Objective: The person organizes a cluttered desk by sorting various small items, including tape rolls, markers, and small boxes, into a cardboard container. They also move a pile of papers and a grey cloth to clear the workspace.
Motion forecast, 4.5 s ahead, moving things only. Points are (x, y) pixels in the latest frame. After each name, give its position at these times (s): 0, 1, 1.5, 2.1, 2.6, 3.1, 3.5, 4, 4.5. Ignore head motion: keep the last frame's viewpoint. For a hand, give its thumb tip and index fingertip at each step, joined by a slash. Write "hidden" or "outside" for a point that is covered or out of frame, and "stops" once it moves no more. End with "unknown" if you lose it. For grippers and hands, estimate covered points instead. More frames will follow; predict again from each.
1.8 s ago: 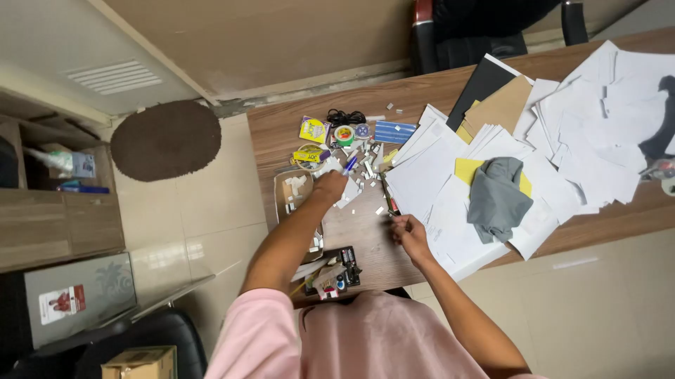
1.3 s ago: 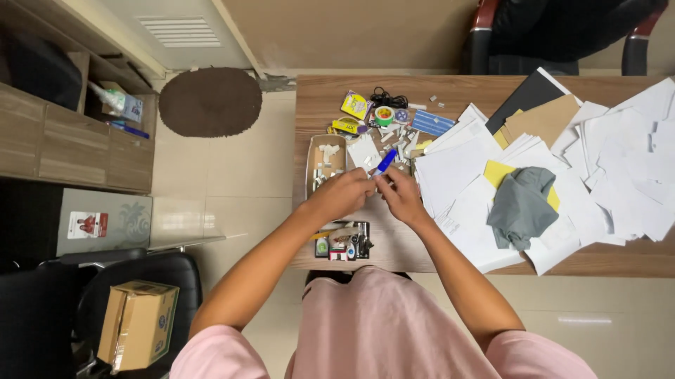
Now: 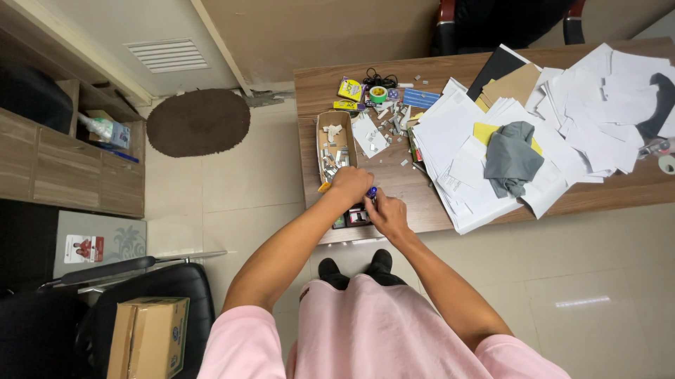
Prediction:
left hand: (363, 188)/(364, 183) (359, 202)/(365, 178) (361, 190)/(361, 182) (363, 188)/(365, 173) (358, 194)/(361, 180) (355, 187)/(357, 183) (367, 187)/(370, 180) (420, 159)/(409, 150) (377, 151)/(375, 148)
right hand: (365, 199)/(374, 198) (365, 198)/(370, 187) (364, 197)/(365, 182) (370, 196)/(367, 174) (380, 200)/(380, 188) (368, 197)/(366, 188) (385, 183)/(387, 175) (423, 149)/(418, 148) (421, 139)/(417, 140)

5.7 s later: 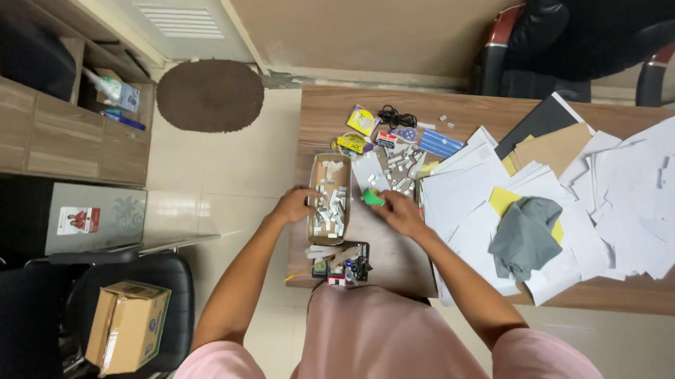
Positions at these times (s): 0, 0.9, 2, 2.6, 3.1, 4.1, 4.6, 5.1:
green tape roll: (372, 198) (296, 258) (332, 271) stops
yellow box with purple side: (353, 143) (353, 143) (353, 143) (366, 147) (362, 140) (348, 162) stops
yellow printed box: (362, 120) (362, 120) (362, 120) (362, 120) (362, 120) (362, 118) (362, 121) (352, 175)
left hand: (314, 212)/(320, 198) (294, 260)/(291, 247) (310, 248)/(301, 236) (349, 162)/(351, 152) (349, 160)/(352, 131) (345, 168)/(342, 163) (341, 167)/(344, 163) (340, 175)/(346, 159)
right hand: (374, 209)/(380, 203) (341, 191)/(340, 190) (377, 194)/(375, 193) (378, 163)/(377, 141) (375, 146)/(373, 133) (367, 127)/(353, 105) (364, 121)/(360, 111) (353, 168)/(353, 163)

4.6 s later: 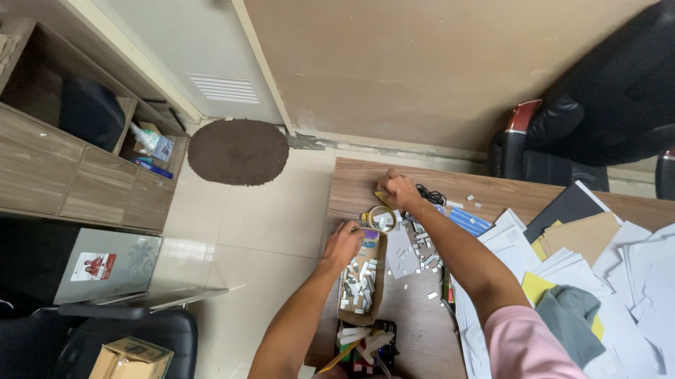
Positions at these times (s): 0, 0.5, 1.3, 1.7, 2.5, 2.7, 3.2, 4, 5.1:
yellow printed box: (383, 197) (371, 251) (361, 250) stops
beige masking tape roll: (381, 218) (381, 218) (381, 218) (381, 218) (381, 218) (381, 218) (382, 219) (375, 254) (372, 248)
left hand: (360, 241)/(363, 236) (357, 248)/(365, 232) (356, 253)/(358, 243) (360, 256)/(361, 236) (358, 254)/(358, 234) (343, 250)/(356, 234) (341, 251)/(350, 238) (356, 264)/(361, 239) (354, 260)/(355, 246)
right hand: (384, 195)/(380, 186) (374, 246)/(374, 241) (377, 264)/(366, 243) (404, 236)/(404, 232) (421, 219)/(426, 208) (437, 232)/(448, 219) (388, 236)/(385, 227) (376, 265)/(381, 265) (372, 256)/(386, 258)

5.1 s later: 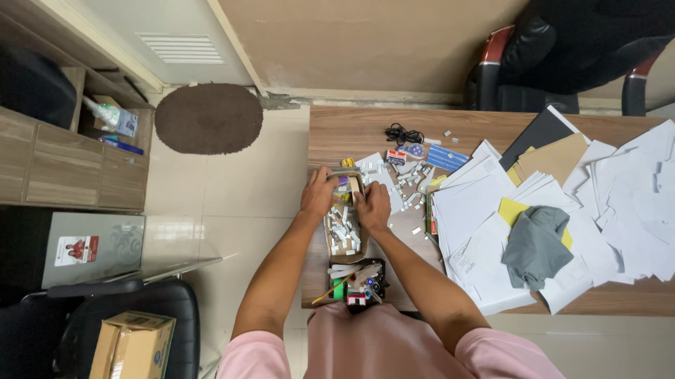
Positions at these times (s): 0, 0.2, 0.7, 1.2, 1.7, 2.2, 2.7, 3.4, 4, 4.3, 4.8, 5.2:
small red, white and blue staple box: (395, 157) (395, 157) (392, 158) (379, 148) (385, 175) (391, 203) (398, 235) (385, 260) (383, 265) stops
left hand: (338, 199)/(337, 185) (337, 196)/(336, 184) (332, 197)/(333, 179) (326, 190)/(325, 177) (324, 191)/(326, 176) (329, 192)/(331, 175) (275, 246)/(270, 245) (392, 295)/(381, 283) (386, 290)/(380, 284) (401, 311)/(398, 312) (280, 247)/(272, 256) (317, 191)/(316, 188)
right hand: (355, 192)/(368, 193) (356, 192)/(369, 194) (395, 166)/(397, 151) (381, 156)/(382, 145) (340, 203)/(331, 197) (344, 204)/(341, 195) (397, 239)/(399, 227) (381, 262)/(383, 252) (382, 256)/(384, 252) (397, 248)/(397, 247) (378, 287)/(386, 282) (384, 266)/(388, 255)

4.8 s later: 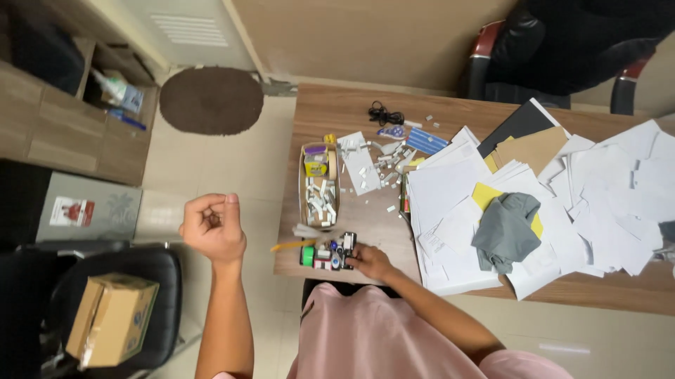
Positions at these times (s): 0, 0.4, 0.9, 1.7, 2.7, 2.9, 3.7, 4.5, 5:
small green and white item: hidden hidden hidden hidden (371, 211) (363, 239) (267, 219) hidden hidden
left hand: (228, 193)/(220, 200) (287, 158)/(286, 155) (354, 155)/(358, 149) (357, 156)/(359, 156) (309, 187)/(313, 175) (298, 184)/(298, 173) (273, 225)/(269, 209) (300, 229)/(294, 221) (305, 230)/(305, 223)
right hand: (347, 263)/(357, 259) (355, 243)/(360, 233) (382, 169)/(384, 147) (387, 155)/(383, 140) (379, 211)/(375, 209) (362, 236)/(365, 232) (271, 225)/(269, 220) (303, 184)/(304, 182) (346, 196)/(346, 196)

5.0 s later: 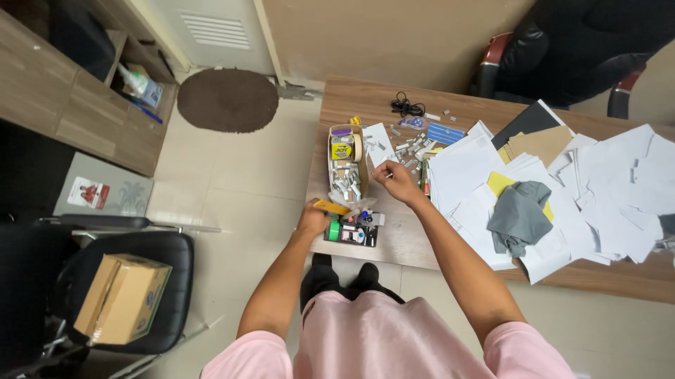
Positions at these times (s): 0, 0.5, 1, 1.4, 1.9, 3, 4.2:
left hand: (328, 215)/(328, 208) (333, 214)/(335, 212) (332, 216)/(335, 209) (349, 154)/(349, 150) (378, 160)/(378, 151) (366, 161)/(372, 154) (371, 136)/(372, 135)
right hand: (377, 175)/(376, 175) (380, 179)/(375, 179) (384, 185)/(381, 184) (398, 182)/(400, 182) (380, 182)/(384, 154) (392, 177)/(396, 173) (405, 155)/(406, 152)

